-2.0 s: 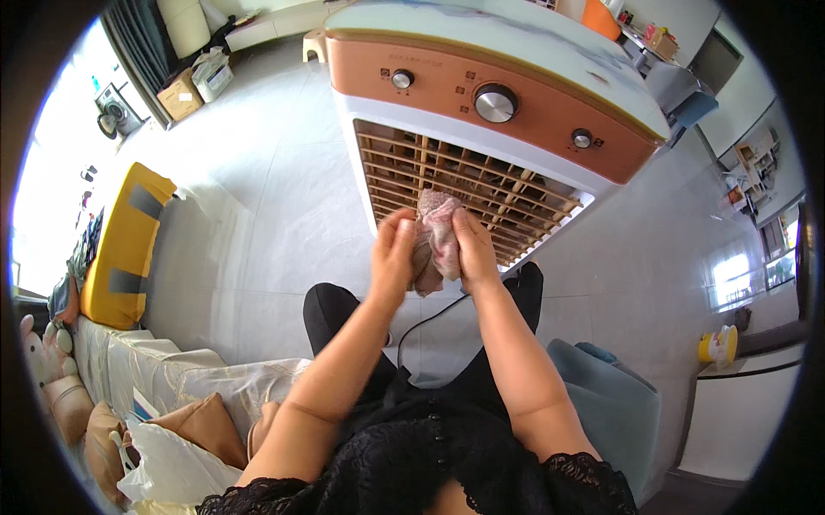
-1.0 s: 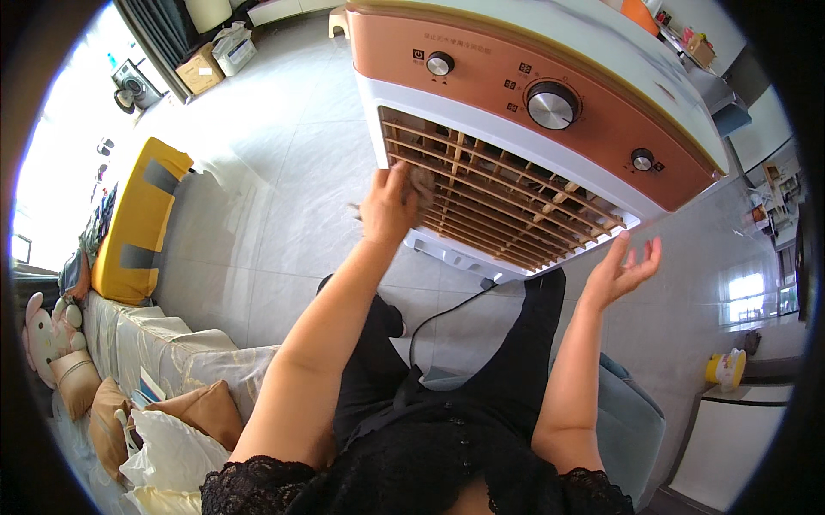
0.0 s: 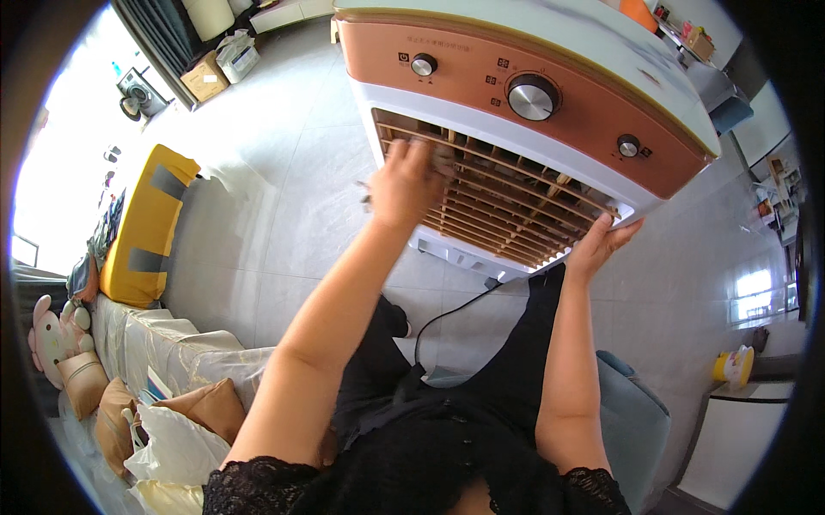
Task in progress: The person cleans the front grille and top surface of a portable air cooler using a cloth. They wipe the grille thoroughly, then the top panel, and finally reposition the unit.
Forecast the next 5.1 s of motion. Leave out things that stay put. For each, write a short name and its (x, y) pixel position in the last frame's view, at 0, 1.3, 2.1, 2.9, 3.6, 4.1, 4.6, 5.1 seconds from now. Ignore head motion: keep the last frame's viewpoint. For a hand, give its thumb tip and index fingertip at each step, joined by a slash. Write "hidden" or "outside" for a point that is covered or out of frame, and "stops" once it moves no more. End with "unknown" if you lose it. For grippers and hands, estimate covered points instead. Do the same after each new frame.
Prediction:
pink cleaning cloth: (436, 167) (446, 222) (436, 219) (456, 229) (483, 234) (541, 251) (476, 226) (444, 227)
left hand: (431, 171)/(428, 145) (436, 206)/(434, 186) (430, 216)/(424, 194) (453, 223)/(450, 205) (476, 230)/(469, 219) (538, 257)/(536, 242) (466, 236)/(468, 217) (443, 221)/(434, 211)

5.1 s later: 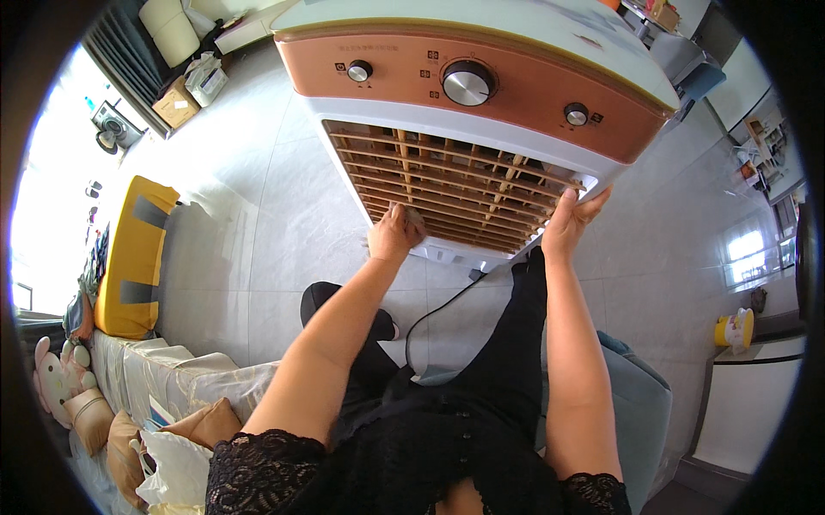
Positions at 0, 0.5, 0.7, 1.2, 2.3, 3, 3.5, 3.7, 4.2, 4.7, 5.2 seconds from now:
pink cleaning cloth: (414, 225) (419, 239) (424, 260) (448, 259) (503, 284) (480, 237) (381, 221) (421, 239) (424, 236) (464, 242) (426, 235)
left hand: (412, 220)/(402, 211) (410, 225)/(405, 209) (418, 232)/(414, 220) (433, 229)/(429, 217) (492, 263)/(489, 248) (465, 246)/(469, 232) (381, 225)/(377, 215) (411, 231)/(408, 218) (418, 235)/(414, 226) (464, 244)/(455, 236) (425, 229)/(419, 218)

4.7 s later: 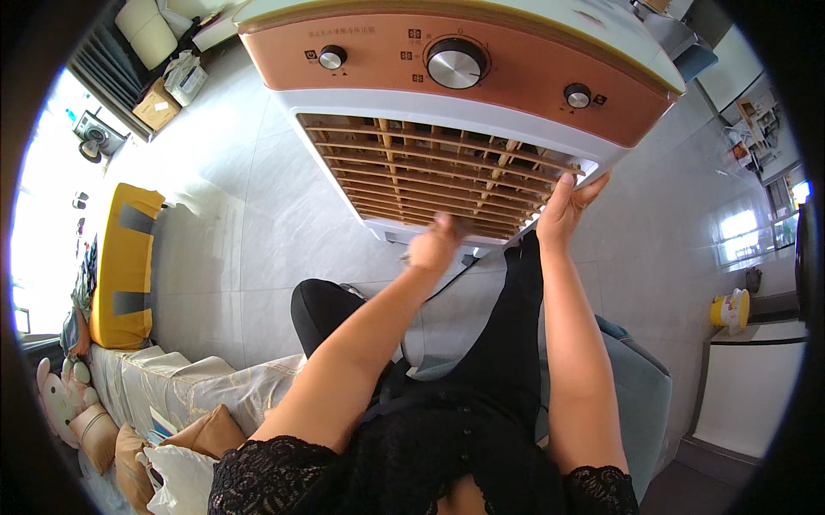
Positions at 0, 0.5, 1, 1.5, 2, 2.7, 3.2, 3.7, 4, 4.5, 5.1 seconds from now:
pink cleaning cloth: (455, 230) (415, 225) (495, 271) (506, 267) (383, 257) (375, 226) (421, 267) (429, 268) (423, 236) (491, 242) (492, 245)
left hand: (455, 232)/(445, 225) (414, 219)/(407, 207) (487, 252)/(482, 234) (500, 239)/(497, 227) (376, 232)/(374, 219) (373, 218)/(369, 212) (418, 228)/(413, 219) (423, 231)/(419, 222) (421, 242)/(422, 234) (490, 242)/(486, 235) (483, 238)/(486, 226)

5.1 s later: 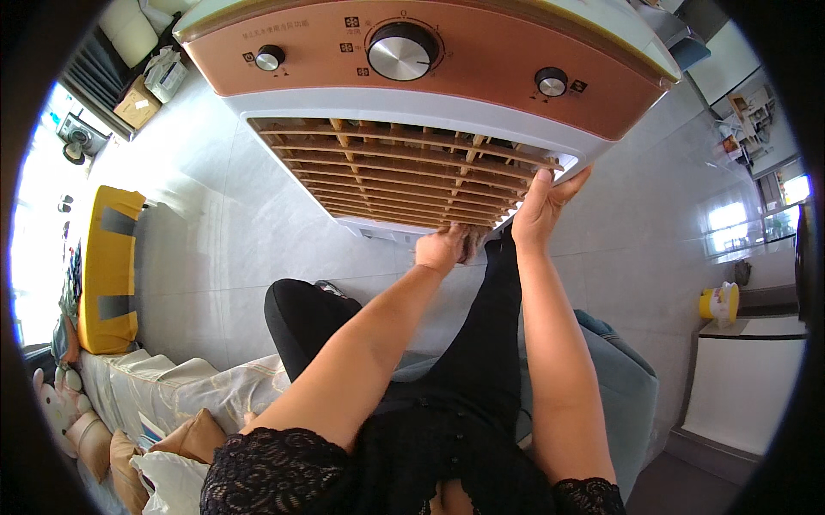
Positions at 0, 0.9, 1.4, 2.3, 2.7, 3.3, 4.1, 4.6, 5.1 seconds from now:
pink cleaning cloth: (469, 242) (363, 243) (378, 237) (447, 254) (407, 238) (448, 259) (453, 251) (442, 250) (379, 181)
left hand: (459, 235)/(462, 222) (338, 212)/(347, 216) (342, 207)/(351, 208) (429, 220)/(435, 230) (384, 210)/(393, 214) (437, 232)/(442, 240) (440, 225)/(440, 230) (439, 236)/(443, 235) (353, 168)/(324, 149)

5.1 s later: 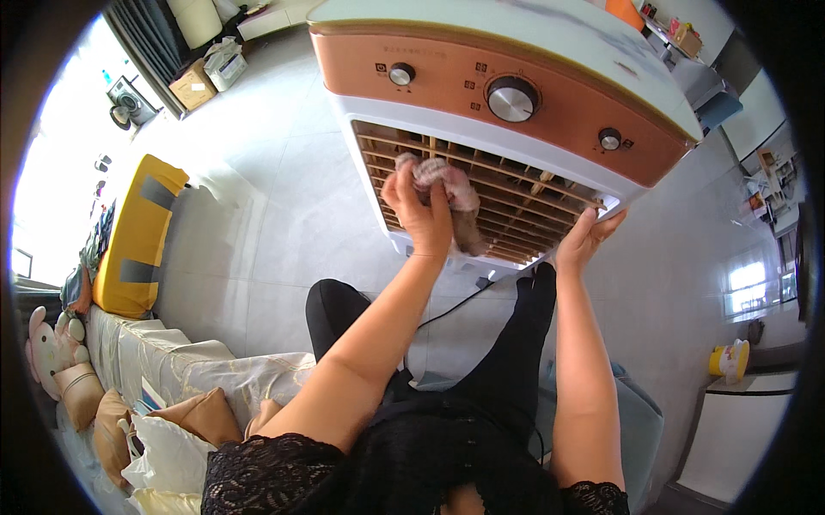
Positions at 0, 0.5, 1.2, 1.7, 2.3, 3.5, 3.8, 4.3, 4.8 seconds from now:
pink cleaning cloth: (451, 200) (440, 205) (443, 191) (432, 192) (403, 212) (443, 203) (478, 211) (538, 230) (506, 237)
left hand: (429, 184)/(408, 162) (399, 151)/(394, 129) (429, 183)/(426, 146) (424, 187)/(425, 155) (386, 191)/(378, 160) (442, 186)/(443, 166) (471, 178)/(472, 161) (537, 220)/(544, 189) (497, 214)/(506, 185)

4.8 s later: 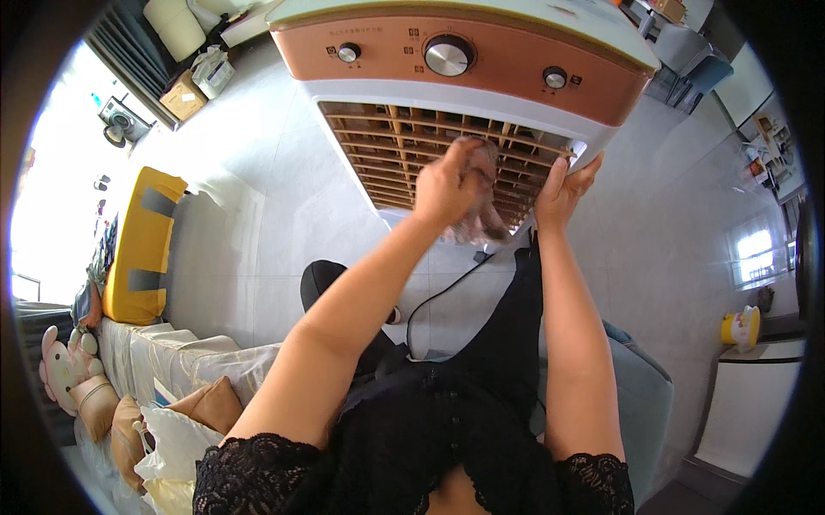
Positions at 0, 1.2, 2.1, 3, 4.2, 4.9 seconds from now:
pink cleaning cloth: (481, 196) (378, 168) (452, 250) (487, 254) (561, 168) (591, 249)
black power cord: (431, 299) (431, 299) (431, 299) (431, 299) (431, 299) (546, 271)
left hand: (469, 174)/(475, 145) (356, 143)/(353, 132) (408, 249)/(401, 233) (375, 227)/(368, 222) (387, 24)/outside (344, 40)/outside
right hand: (557, 161)/(602, 154) (561, 159)/(605, 150) (460, 227)/(469, 229) (502, 242)/(499, 239) (605, 108)/(619, 125) (578, 209)/(574, 208)

